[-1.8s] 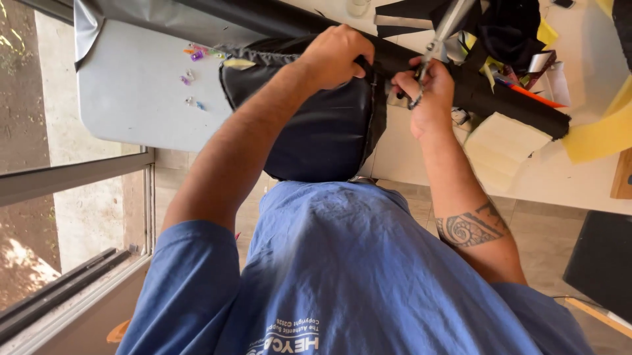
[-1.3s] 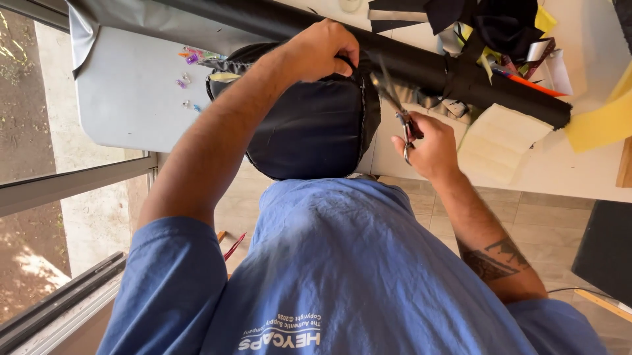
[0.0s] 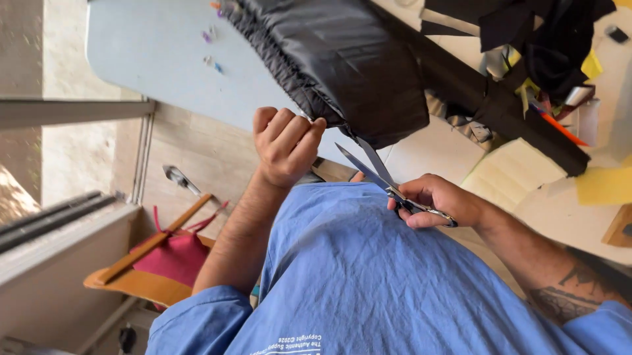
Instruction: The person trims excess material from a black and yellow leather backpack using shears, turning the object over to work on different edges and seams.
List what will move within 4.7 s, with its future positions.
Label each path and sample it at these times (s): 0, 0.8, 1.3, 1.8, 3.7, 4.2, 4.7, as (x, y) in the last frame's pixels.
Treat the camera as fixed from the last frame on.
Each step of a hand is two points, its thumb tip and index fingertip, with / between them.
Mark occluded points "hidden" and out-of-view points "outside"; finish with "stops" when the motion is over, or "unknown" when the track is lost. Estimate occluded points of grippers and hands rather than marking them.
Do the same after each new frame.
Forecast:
black padded backpack: (346, 64) (352, 112) (375, 120) (381, 125) (394, 135) (383, 113) (366, 106)
metal shears with black handles: (393, 191) (376, 169) (452, 172) (469, 128) (473, 103) (462, 136) (508, 205)
left hand: (317, 118)/(319, 132) (327, 123)/(333, 135) (343, 82)/(339, 99) (389, 82)/(379, 90) (414, 71)/(424, 62) (351, 93)/(363, 136) (360, 128)/(354, 145)
right hand: (402, 223)/(405, 218) (388, 196)/(372, 195) (444, 200)/(444, 182) (480, 143)/(488, 123) (505, 126)/(508, 109) (506, 136)/(505, 140) (521, 242)/(513, 210)

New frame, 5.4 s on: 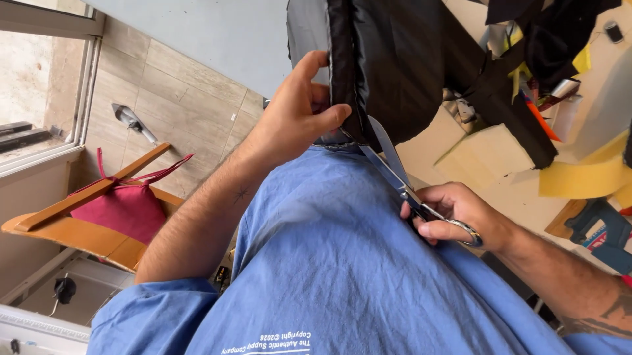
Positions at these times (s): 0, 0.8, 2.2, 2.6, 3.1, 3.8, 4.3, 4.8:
black padded backpack: (375, 69) (372, 59) (359, 69) (350, 73) (343, 72) (335, 64) (326, 71) (322, 72)
metal shears with black handles: (406, 192) (350, 154) (350, 165) (351, 171) (346, 170) (350, 174) (365, 179) (361, 171)
ruffled black fabric strip: hidden hidden hidden hidden hidden (287, 87) (286, 103) (290, 112)
left hand: (347, 108)/(344, 74) (314, 105)/(309, 56) (312, 105)/(289, 63) (317, 115)/(288, 74) (311, 113)/(277, 73) (290, 92)/(253, 53) (297, 108)/(237, 70) (302, 118)/(240, 79)
right hand: (419, 229)/(404, 220) (355, 189)/(346, 186) (348, 200)/(341, 195) (347, 206)/(344, 195) (343, 201)/(343, 198) (350, 205)/(349, 200) (360, 199)/(360, 195) (368, 200)/(367, 201)

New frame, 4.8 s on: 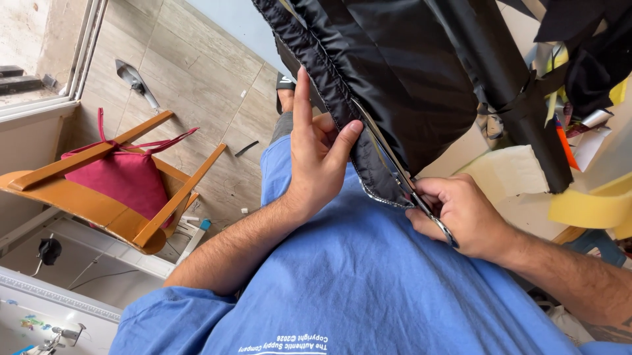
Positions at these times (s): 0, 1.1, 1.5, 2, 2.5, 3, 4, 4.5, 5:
black padded backpack: (390, 77) (423, 66) (416, 68) (415, 66) (412, 64) (420, 61) (411, 57) (421, 61) (450, 56)
metal shears with black handles: (405, 182) (423, 175) (414, 166) (413, 162) (412, 168) (419, 167) (421, 159) (411, 164) (401, 152)
ruffled black fabric strip: (346, 113) (445, 85) (427, 93) (417, 113) (435, 108) (449, 90) (401, 126) (354, 152) (330, 189)
left hand: (357, 121)/(300, 70) (387, 89)/(374, 42) (383, 99)/(367, 52) (383, 124)/(371, 75) (378, 82)/(373, 87) (395, 92)/(386, 89) (363, 96)/(363, 89) (361, 102)/(362, 95) (368, 108)/(372, 92)
right hand: (408, 213)/(407, 214) (403, 202)/(409, 196) (403, 195)/(409, 195) (406, 197)/(412, 194) (402, 200)/(410, 192) (412, 190)/(422, 190) (427, 193)/(435, 186) (414, 188)/(419, 184) (392, 187)/(395, 180)

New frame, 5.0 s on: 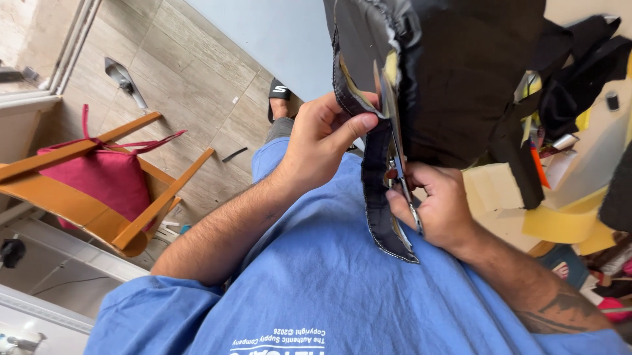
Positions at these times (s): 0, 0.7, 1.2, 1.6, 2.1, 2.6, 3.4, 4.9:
black padded backpack: (444, 74) (443, 57) (443, 57) (428, 68) (422, 67) (446, 69) (414, 121) (458, 153)
metal shears with black handles: (399, 158) (437, 172) (447, 198) (508, 144) (579, 60) (573, 62) (532, 134) (536, 194)
ruffled black fabric strip: (375, 163) (359, 76) (461, 11) stops
left hand: (374, 114)/(377, 99) (311, 47)/(308, 40) (480, 5)/outside (519, 31)/(536, 31) (528, 28)/(542, 20) (512, 65)/(537, 46) (485, 134)/(490, 124) (552, 177)/(565, 159)
right hand: (390, 190)/(393, 184) (414, 188)/(419, 179) (430, 202)/(435, 196) (478, 139)/(496, 140) (541, 59)/(563, 57) (510, 72)/(537, 63) (484, 137)/(515, 126) (546, 200)/(574, 187)

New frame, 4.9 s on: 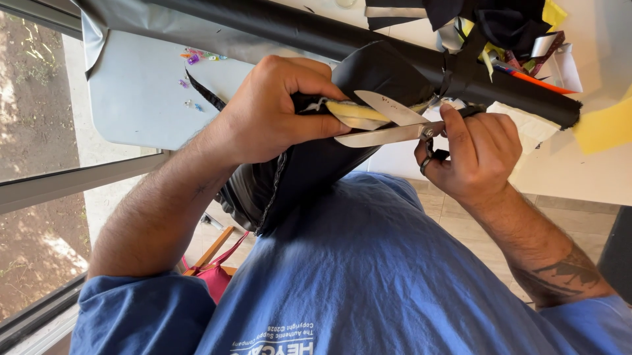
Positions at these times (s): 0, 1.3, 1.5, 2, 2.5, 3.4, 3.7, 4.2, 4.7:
black padded backpack: (326, 143) (322, 147) (322, 152) (322, 138) (322, 130) (284, 164) (261, 162) (272, 121) (334, 108)
metal shears with black handles: (425, 130) (431, 118) (427, 118) (527, 70) (502, 79) (399, 95) (424, 137) (435, 133) (449, 145)
left hand: (352, 125)/(353, 108) (362, 131)/(353, 120) (370, 130)/(339, 129) (346, 138)/(342, 115) (289, 139)/(293, 117) (234, 173)/(236, 155) (224, 182)/(218, 167) (207, 147)/(197, 135) (256, 112)/(252, 108)
right hand: (439, 129)/(446, 105) (443, 120)/(454, 98) (442, 118)/(451, 97) (479, 97)/(494, 80) (482, 105)/(465, 92) (375, 125)/(385, 107) (417, 158)/(427, 147) (442, 154)/(441, 133) (446, 112)/(423, 108)

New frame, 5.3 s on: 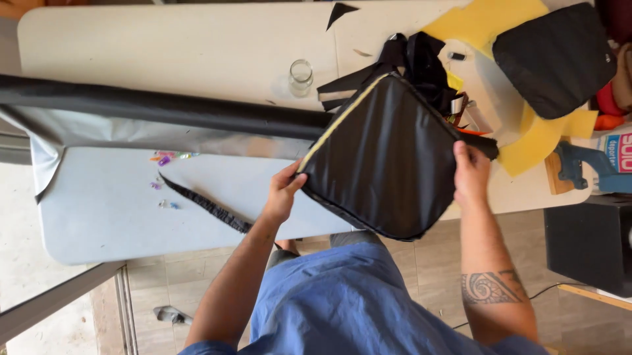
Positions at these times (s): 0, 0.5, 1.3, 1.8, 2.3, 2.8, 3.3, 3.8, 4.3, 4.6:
black padded backpack: (383, 158) (424, 132) (424, 132) (424, 132) (424, 132) (424, 132) (424, 132) (425, 127) (386, 174) (328, 212)
roll of black webbing: hidden outside outside outside (460, 39) (526, 189) (503, 204) (496, 161) (431, 195) (381, 211)
left hand: (307, 173)/(306, 158) (356, 97)/(351, 84) (374, 66)/(357, 41) (373, 66)/(358, 41) (375, 69)/(359, 47) (365, 66)/(357, 64) (368, 114)/(365, 113) (368, 127)/(363, 129) (438, 273)/(408, 214) (302, 231)/(296, 222)
right hand: (459, 140)/(457, 145) (488, 80)/(499, 75) outside outside outside (542, 192)/(538, 171) (510, 189)/(508, 192) (491, 151)/(500, 149) (434, 176)/(439, 167) (386, 194)/(385, 194)

